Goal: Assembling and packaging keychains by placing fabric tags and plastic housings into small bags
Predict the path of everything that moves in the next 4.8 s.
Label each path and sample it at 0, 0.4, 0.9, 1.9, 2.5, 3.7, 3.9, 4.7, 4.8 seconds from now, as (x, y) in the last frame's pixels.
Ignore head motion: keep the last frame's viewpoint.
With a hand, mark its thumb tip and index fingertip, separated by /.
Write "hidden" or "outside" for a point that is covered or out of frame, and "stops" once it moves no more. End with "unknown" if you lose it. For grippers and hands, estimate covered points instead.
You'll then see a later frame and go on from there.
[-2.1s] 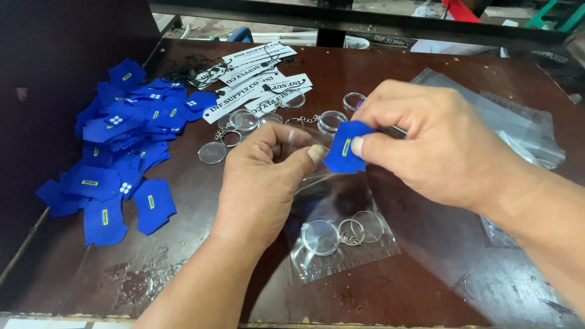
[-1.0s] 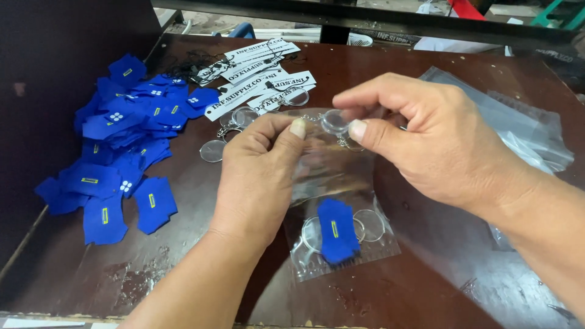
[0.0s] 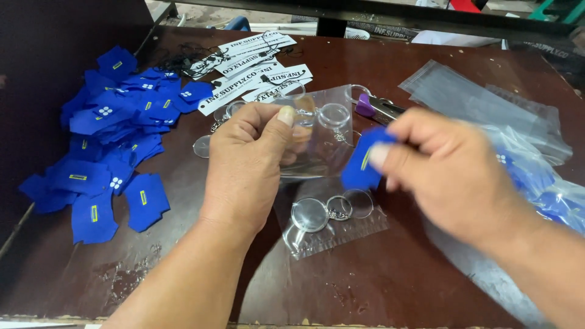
blue fabric tag with yellow rectangle: (366, 161) (372, 68) (345, 87) (350, 97) (364, 87) (368, 96) (349, 131) (352, 101) (349, 109)
clear plastic bag with keychain: (327, 174) (330, 183) stops
left hand: (289, 112)/(296, 121) (308, 132)/(313, 134) (317, 138)/(311, 137) (318, 141)/(308, 132) (320, 142)/(308, 134) (313, 135)/(305, 132) stops
right hand: (376, 154)/(374, 161) (382, 65)/(387, 63) (354, 82)/(353, 84) (358, 96)/(359, 99) (373, 75)/(373, 85) (383, 80)/(382, 89) (356, 111)/(355, 124) (365, 84)/(368, 95) (361, 93)/(360, 104)

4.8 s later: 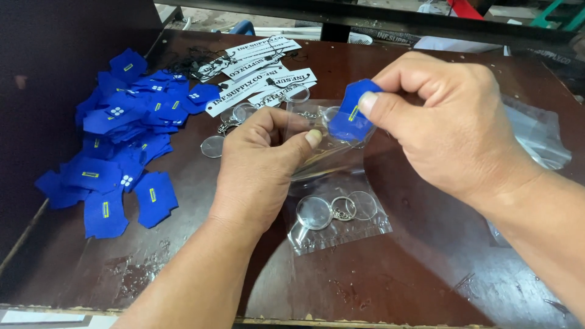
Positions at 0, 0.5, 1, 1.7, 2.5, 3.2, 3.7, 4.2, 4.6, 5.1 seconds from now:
blue fabric tag with yellow rectangle: (354, 112) (339, 124) (325, 132) (334, 151) (345, 149) (332, 154) (330, 186) (321, 205) (329, 212) (355, 220)
clear plastic bag with keychain: (335, 181) (334, 180) (331, 176) (345, 163) (350, 152) (348, 148) (346, 171) (333, 168) (330, 174) (346, 182)
left hand: (317, 135)/(309, 131) (316, 133)/(311, 129) (304, 120)/(303, 125) (315, 131)/(315, 121) (327, 153)/(324, 150) (316, 158)/(320, 163) (317, 149)/(318, 183) (291, 137)/(298, 165) (285, 148)/(298, 172) (319, 146)/(316, 148)
right hand: (365, 98)/(364, 107) (352, 105)/(352, 125) (350, 125)/(338, 118) (384, 114)/(374, 114) (391, 96)/(383, 82) (381, 119)/(366, 128) (382, 143)/(358, 147) (430, 157)/(374, 151) (442, 155)/(375, 154) (363, 192)/(347, 185)

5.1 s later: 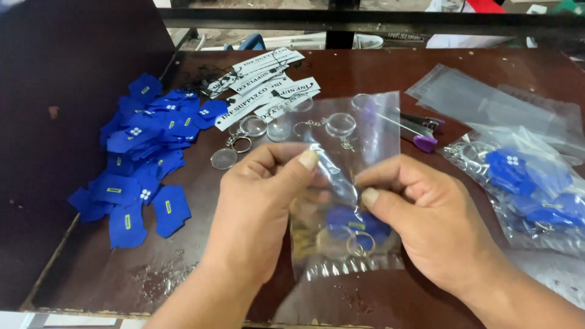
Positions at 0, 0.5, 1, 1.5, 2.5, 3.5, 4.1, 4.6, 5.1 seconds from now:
blue fabric tag with yellow rectangle: (356, 225) (326, 232) (325, 237) (325, 236) (334, 230) (325, 231) (335, 232) (352, 236) (367, 241)
clear plastic bag with keychain: (346, 187) (322, 209) (320, 211) (320, 212) (336, 220) (328, 209) (338, 207) (356, 222) (369, 231)
left hand: (315, 155)/(314, 156) (287, 181)/(294, 170) (285, 181)/(291, 183) (288, 186)/(286, 187) (296, 192)/(290, 195) (290, 186)/(286, 190) (298, 193)/(293, 195) (312, 202)/(309, 195) (335, 287)/(334, 271)
right hand: (365, 196)/(349, 190) (378, 182)/(371, 143) (320, 134)/(312, 110) (386, 182)/(374, 167) (345, 165)/(335, 135) (209, 135)/(200, 113) (218, 132)/(209, 117) (186, 186)/(155, 184) (183, 189)/(156, 186)

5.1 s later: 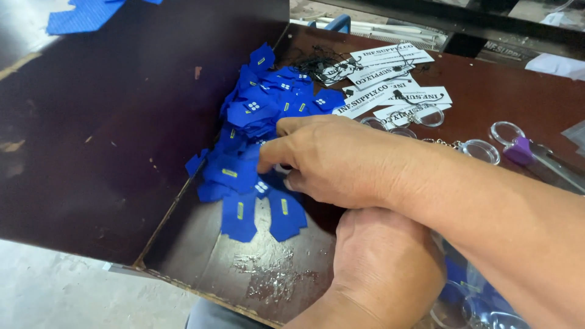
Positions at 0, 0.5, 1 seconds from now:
blue fabric tag with four white dots: (261, 181) (280, 172) (286, 159)
blue fabric tag with yellow rectangle: (229, 173) (255, 179) (249, 178)
blue fabric tag with yellow rectangle: (239, 213) (272, 215) (272, 207)
blue fabric tag with yellow rectangle: (285, 210) (311, 209) (316, 214)
left hand: outside/(421, 315) (423, 301)/(424, 282) (421, 232)/(426, 215)
right hand: (290, 186)/(262, 174) (289, 178)/(290, 165) (303, 155)/(282, 134)

